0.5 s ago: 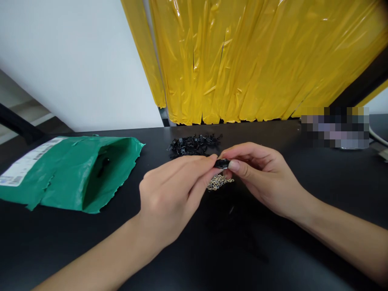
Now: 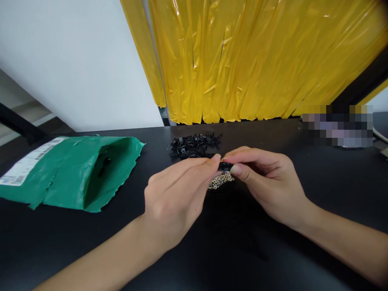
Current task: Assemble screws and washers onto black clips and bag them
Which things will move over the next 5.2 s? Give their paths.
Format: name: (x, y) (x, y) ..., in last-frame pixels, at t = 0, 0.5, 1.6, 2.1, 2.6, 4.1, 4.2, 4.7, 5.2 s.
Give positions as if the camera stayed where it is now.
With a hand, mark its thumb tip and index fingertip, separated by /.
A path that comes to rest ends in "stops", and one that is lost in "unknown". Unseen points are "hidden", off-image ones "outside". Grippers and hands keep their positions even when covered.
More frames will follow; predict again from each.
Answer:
black plastic clip: (225, 167) (226, 163) (218, 177) (220, 192) (219, 189) (229, 184) (228, 182) (221, 172) (220, 171)
left hand: (214, 170)/(224, 168) (215, 170)/(221, 164) (217, 176)/(224, 174) (220, 190)/(223, 192) (220, 186)/(227, 184) (230, 184)/(235, 180) (226, 181)/(232, 175) (216, 178)/(219, 165) (215, 178)/(218, 165)
right hand: (228, 168)/(225, 162) (229, 166)/(230, 158) (224, 190)/(226, 173) (222, 207)/(214, 190) (224, 203)/(219, 195) (228, 184)/(209, 188) (226, 180)/(207, 183) (216, 179)/(218, 181) (226, 174)/(225, 176)

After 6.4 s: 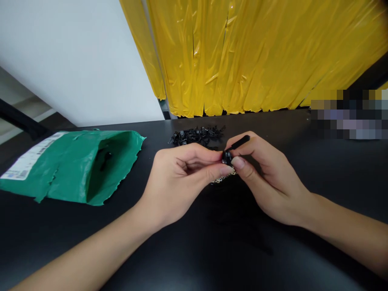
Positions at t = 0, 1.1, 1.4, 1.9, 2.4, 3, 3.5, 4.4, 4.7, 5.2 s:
black plastic clip: (230, 154) (223, 156) (218, 154) (222, 154) (223, 162) (226, 171) (223, 169) (222, 164) (220, 159) (224, 159)
left hand: (230, 171)/(227, 167) (227, 157)/(225, 166) (224, 150)/(221, 155) (224, 155)/(217, 156) (215, 165)/(224, 165) (214, 175)/(230, 176) (214, 178)/(228, 178) (214, 173)/(218, 175) (215, 168)/(217, 173) (211, 157)/(217, 155)
right hand: (231, 164)/(233, 169) (225, 160)/(222, 157) (222, 164)/(216, 152) (222, 164)/(220, 152) (227, 172)/(220, 163) (229, 177)/(221, 166) (225, 172)/(219, 168) (224, 166)/(219, 164) (223, 165)/(218, 158) (221, 173)/(222, 156)

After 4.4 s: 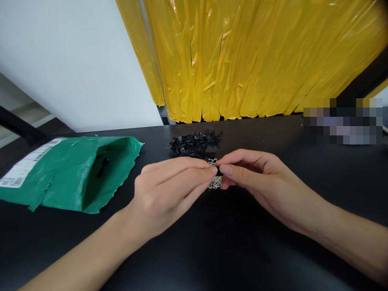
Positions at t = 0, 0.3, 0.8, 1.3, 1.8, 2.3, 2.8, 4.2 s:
black plastic clip: (218, 171) (217, 166) (220, 165) (217, 160) (220, 169) (220, 161) (220, 158) (220, 153)
left hand: (211, 179)/(215, 181) (212, 174)/(214, 179) (208, 164)/(214, 162) (223, 164)/(219, 168) (223, 170)/(223, 168) (222, 160)/(221, 170) (218, 152)/(219, 170) (212, 146)/(226, 157)
right hand: (220, 172)/(216, 171) (219, 171)/(215, 165) (218, 180)/(218, 163) (219, 174)/(210, 155) (232, 175)/(222, 192) (228, 173)/(231, 191) (227, 170)/(229, 189) (227, 163)/(222, 181)

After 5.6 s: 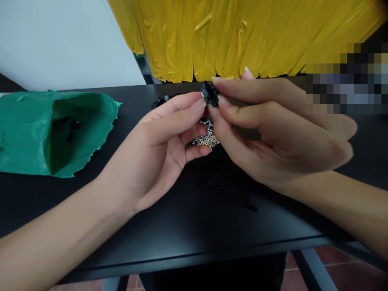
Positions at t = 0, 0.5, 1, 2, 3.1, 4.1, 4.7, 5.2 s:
left hand: (206, 103)/(216, 104) (203, 101)/(208, 109) (201, 105)/(204, 106) (207, 116)/(211, 112) (209, 123)/(220, 126) (207, 125)/(220, 130) (208, 125)/(220, 132) (208, 125)/(217, 134)
right hand: (226, 103)/(215, 133) (220, 112)/(207, 132) (224, 117)/(198, 123) (213, 120)/(215, 138) (211, 131)/(202, 110) (214, 131)/(200, 118) (217, 130)/(200, 117) (214, 131)/(201, 116)

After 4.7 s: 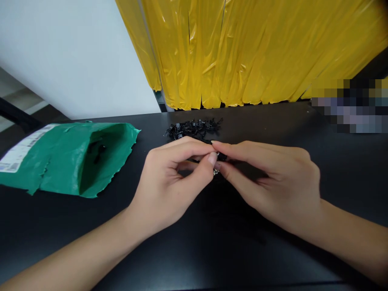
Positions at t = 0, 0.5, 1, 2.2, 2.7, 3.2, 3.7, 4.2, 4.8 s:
black plastic clip: (220, 156) (220, 156) (216, 151) hidden hidden (101, 149) stops
black plastic clip: hidden hidden hidden hidden hidden (190, 139) (201, 146) (183, 132) (192, 144)
left hand: (216, 157)/(226, 164) (216, 158)/(224, 165) (225, 159)/(221, 157) (132, 140)/(113, 151) (171, 146)/(162, 145) (187, 147)/(191, 135) (210, 158)/(209, 139) (192, 136)/(189, 129) (199, 146)/(187, 145)
right hand: (224, 161)/(209, 151) (221, 161)/(210, 149) (218, 162)/(204, 146) (210, 164)/(204, 164) (199, 165)/(197, 169) (209, 151)/(208, 153) (212, 154)/(214, 164) (233, 150)/(229, 155) (219, 179)/(218, 184)

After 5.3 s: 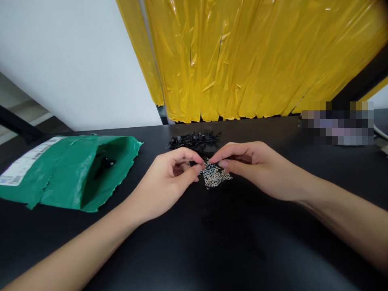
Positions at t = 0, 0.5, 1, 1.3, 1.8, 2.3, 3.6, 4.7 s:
black plastic clip: (195, 164) (204, 167) (205, 171) (205, 173) (206, 173) (202, 178) (202, 181) (199, 169)
small silver screw: (216, 163) (211, 169) (209, 169) (209, 170) (211, 170) (209, 174) (209, 177) (208, 167)
left hand: (205, 167)/(204, 167) (207, 173)/(203, 163) (200, 177)/(208, 165) (200, 178)/(209, 166) (198, 177)/(209, 168) (200, 181)/(208, 180) (206, 185)/(204, 184) (205, 171)/(206, 180)
right hand: (219, 165)/(209, 163) (212, 174)/(213, 173) (209, 179)/(205, 171) (207, 178)/(201, 172) (212, 175)/(204, 175) (210, 179)/(206, 179) (209, 180)/(205, 184) (213, 172)/(209, 180)

